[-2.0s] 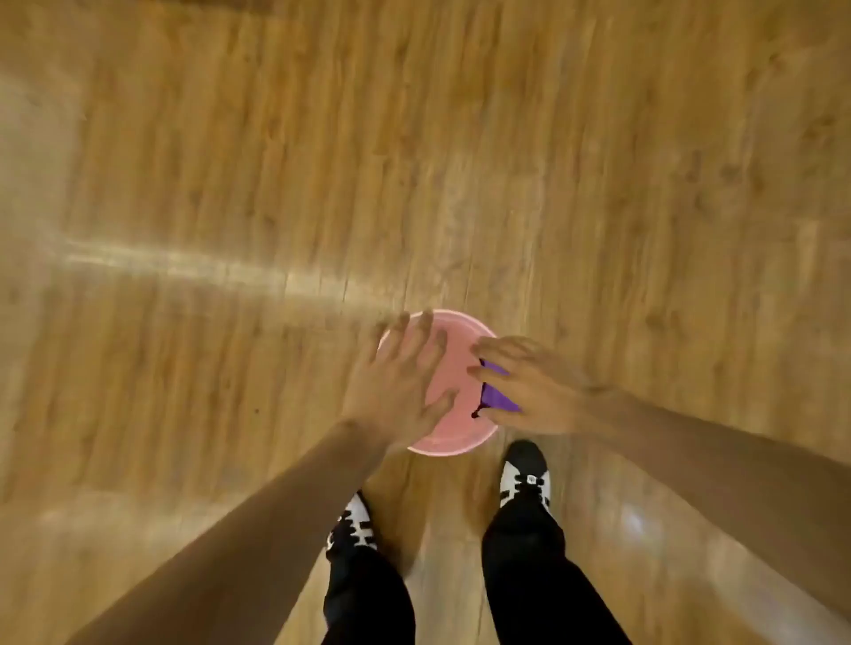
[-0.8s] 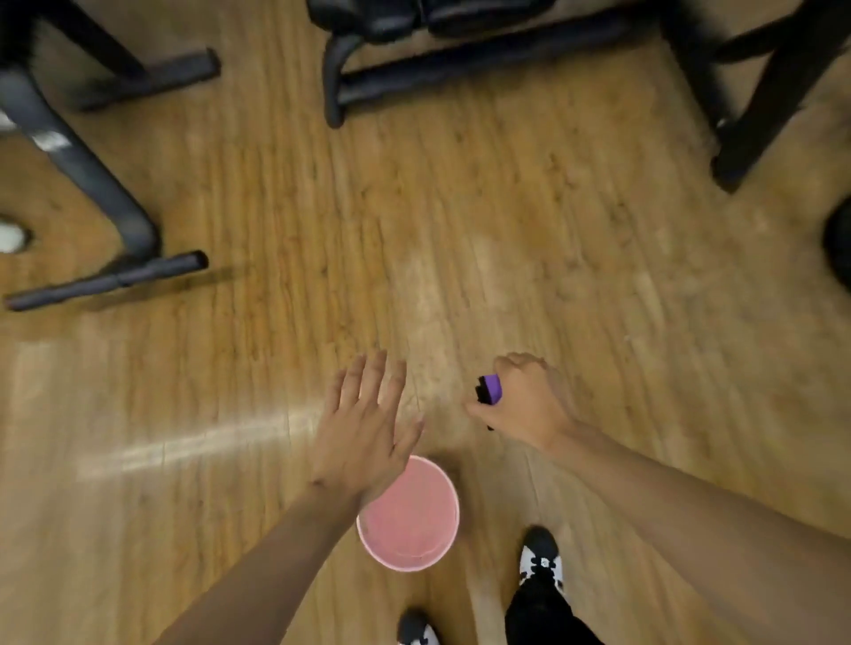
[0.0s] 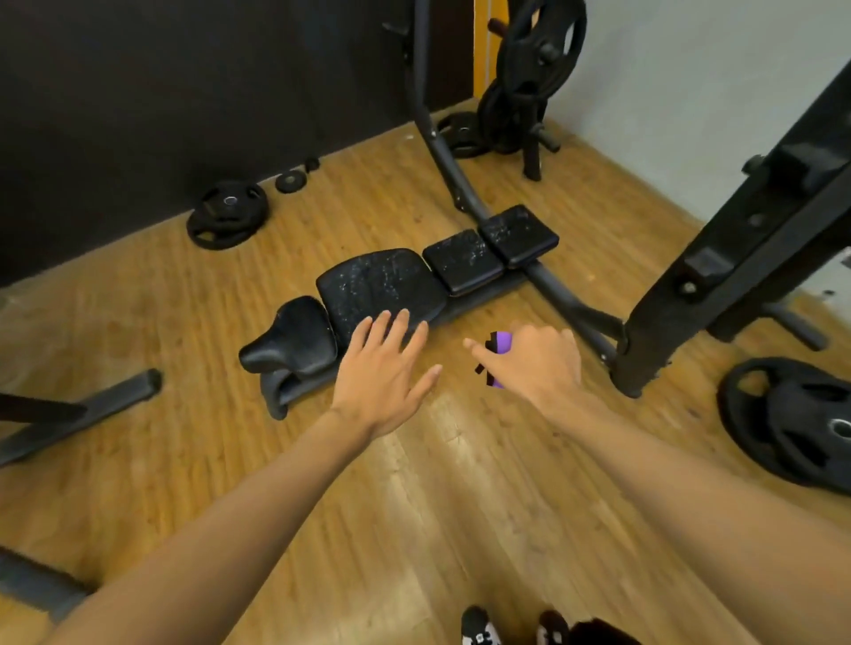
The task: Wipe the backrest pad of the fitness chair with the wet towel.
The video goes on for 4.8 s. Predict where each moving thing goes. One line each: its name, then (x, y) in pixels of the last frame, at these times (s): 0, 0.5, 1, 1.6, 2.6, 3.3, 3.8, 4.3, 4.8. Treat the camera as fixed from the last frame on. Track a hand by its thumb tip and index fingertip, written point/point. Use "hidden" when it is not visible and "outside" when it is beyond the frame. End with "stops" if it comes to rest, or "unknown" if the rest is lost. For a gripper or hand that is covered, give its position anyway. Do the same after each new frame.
small purple towel with black loop: (499, 356) (525, 212) (522, 220) (531, 242) (542, 239) (558, 235) stops
left hand: (440, 361)/(421, 321) (482, 197)/(471, 188) (490, 208)/(488, 198) (508, 251)/(517, 236) stops
right hand: (465, 334)/(511, 359) (506, 199)/(536, 219) (523, 204)/(533, 216) (537, 238)/(545, 238) (548, 235)/(564, 233) (559, 234)/(571, 234) (565, 232)/(577, 233) stops

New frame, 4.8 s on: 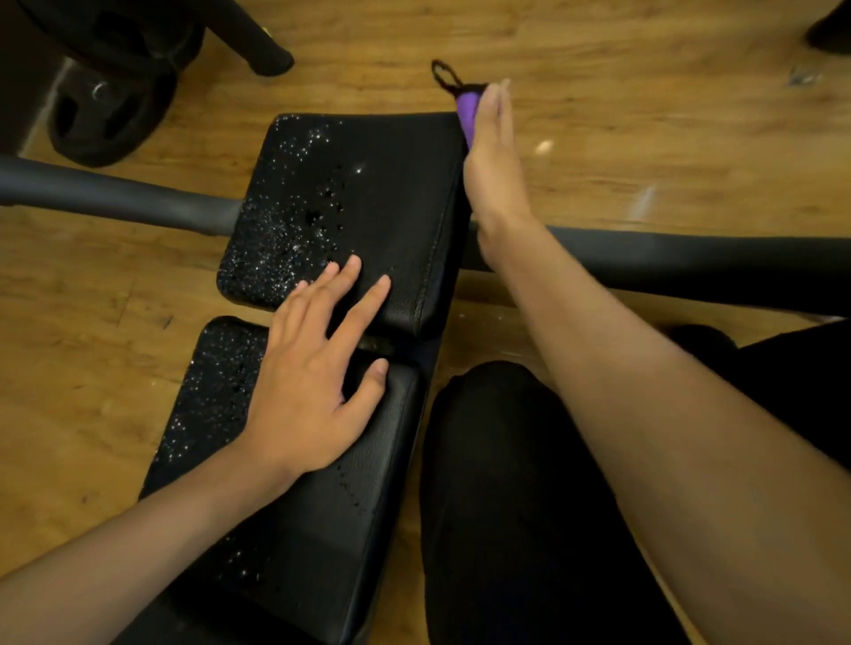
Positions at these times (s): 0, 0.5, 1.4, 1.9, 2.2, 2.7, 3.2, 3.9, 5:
small purple towel with black loop: (469, 114) (480, 120) (468, 201) (463, 206) (475, 201) (450, 228) (450, 222) (452, 263) (455, 222)
right hand: (490, 95)/(511, 83) (484, 110)/(517, 87) (471, 185)/(505, 154) (464, 190)/(504, 162) (483, 198)/(506, 177) (445, 223)/(495, 167) (444, 220)/(488, 161) (455, 259)/(502, 225) (446, 210)/(499, 165)

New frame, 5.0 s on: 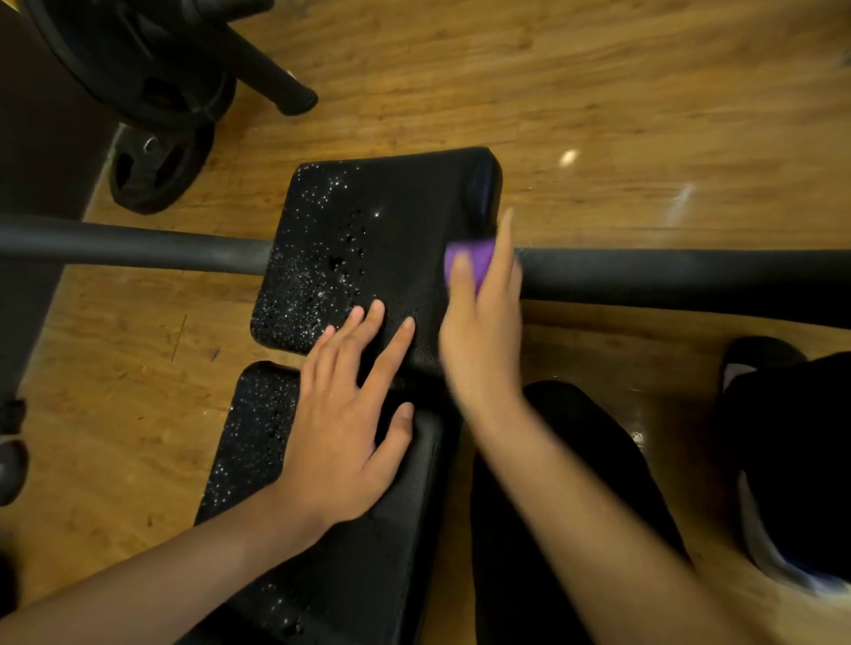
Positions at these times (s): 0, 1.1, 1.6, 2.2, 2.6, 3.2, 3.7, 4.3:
small purple towel with black loop: (469, 261) (488, 170) (491, 205) (489, 139) (460, 295) (461, 211) (464, 238) (473, 237)
right hand: (459, 251)/(511, 200) (487, 167)/(524, 129) (491, 195)/(531, 163) (491, 139)/(517, 109) (439, 293)/(488, 224) (445, 223)/(468, 152) (457, 231)/(508, 175) (457, 223)/(506, 168)

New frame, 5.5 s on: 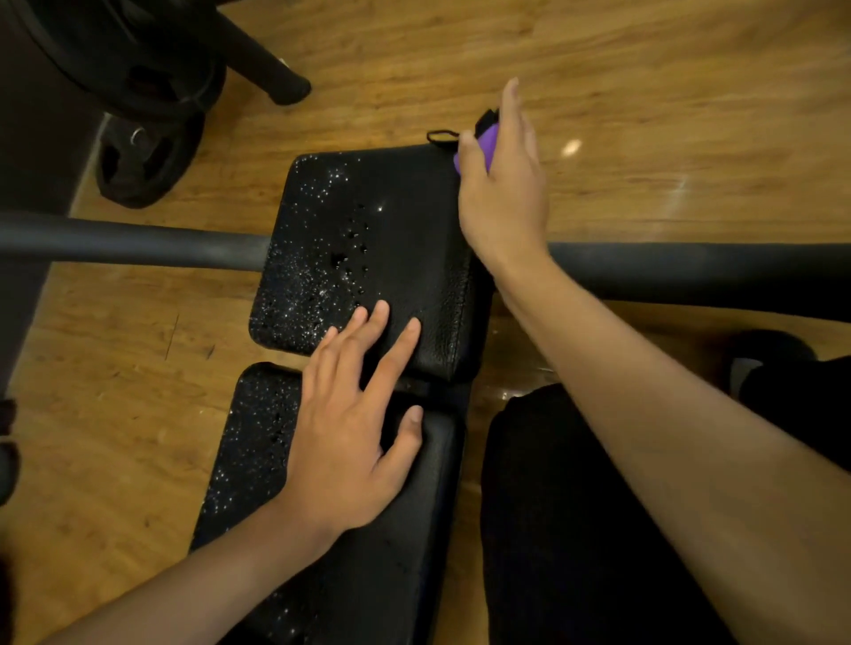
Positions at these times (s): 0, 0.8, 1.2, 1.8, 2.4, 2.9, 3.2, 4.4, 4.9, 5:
small purple towel with black loop: (481, 146) (468, 337) (496, 152) (478, 192) (469, 177) (430, 166) (326, 160) (331, 171) (305, 177) (377, 179)
left hand: (413, 393)/(407, 315) (416, 400)/(411, 322) (417, 398)/(412, 322) (415, 402)/(412, 324) (416, 410)/(397, 320) (426, 406)/(385, 310) (423, 397)/(384, 305) (412, 386)/(372, 305) (411, 391)/(373, 307) (411, 393)/(373, 308)
right hand: (473, 130)/(526, 78) (452, 321)/(513, 258) (485, 137)/(529, 101) (465, 193)/(503, 138) (459, 196)/(447, 140) (439, 176)/(418, 153) (328, 155)/(314, 127) (336, 174)/(306, 146) (311, 178)/(276, 150) (379, 178)/(340, 150)

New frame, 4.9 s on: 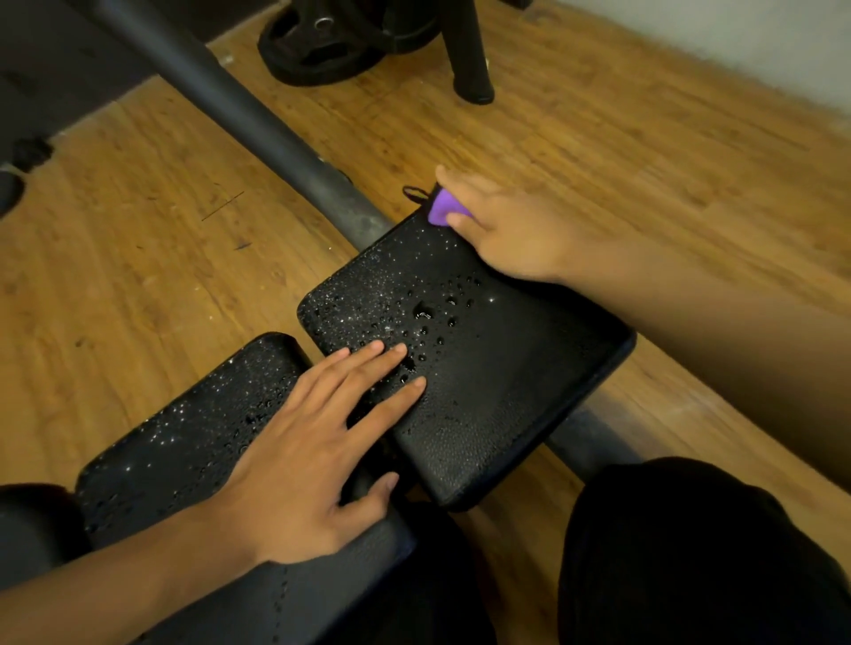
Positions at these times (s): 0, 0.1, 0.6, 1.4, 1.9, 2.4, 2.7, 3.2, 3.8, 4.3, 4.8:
small purple towel with black loop: (447, 206) (509, 267) (483, 225) (570, 304) (599, 310) (530, 267) (473, 221) (529, 259) (527, 257) (591, 305) (569, 277)
right hand: (452, 214)/(441, 164) (513, 272)/(497, 216) (485, 232)/(477, 191) (566, 297)/(534, 242) (601, 312)/(564, 257) (525, 268)/(514, 221) (473, 220)/(473, 179) (517, 259)/(507, 222) (520, 256)/(510, 207) (582, 309)/(557, 260) (559, 287)/(547, 285)

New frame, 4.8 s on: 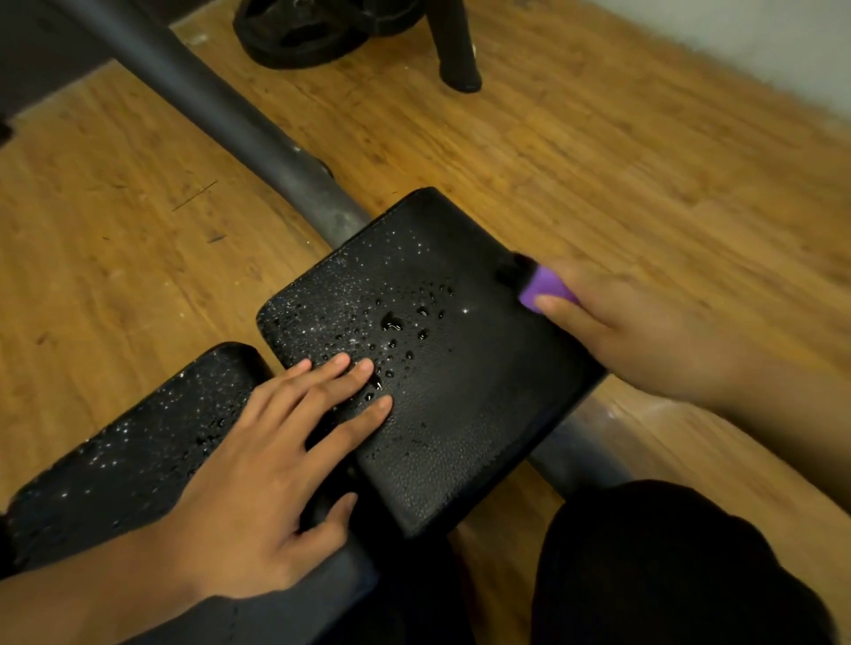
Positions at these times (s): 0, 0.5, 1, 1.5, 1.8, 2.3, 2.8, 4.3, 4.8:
small purple towel with black loop: (544, 287) (455, 215) (423, 185) (440, 221) (516, 284) (464, 249) (407, 188) (537, 298) (490, 261)
right hand: (533, 299)/(521, 296) (454, 220)/(455, 215) (424, 191)/(430, 200) (428, 206)/(433, 167) (508, 282)/(486, 223) (454, 253)/(440, 192) (403, 187)/(391, 154) (546, 324)/(505, 268) (495, 285)/(469, 229)

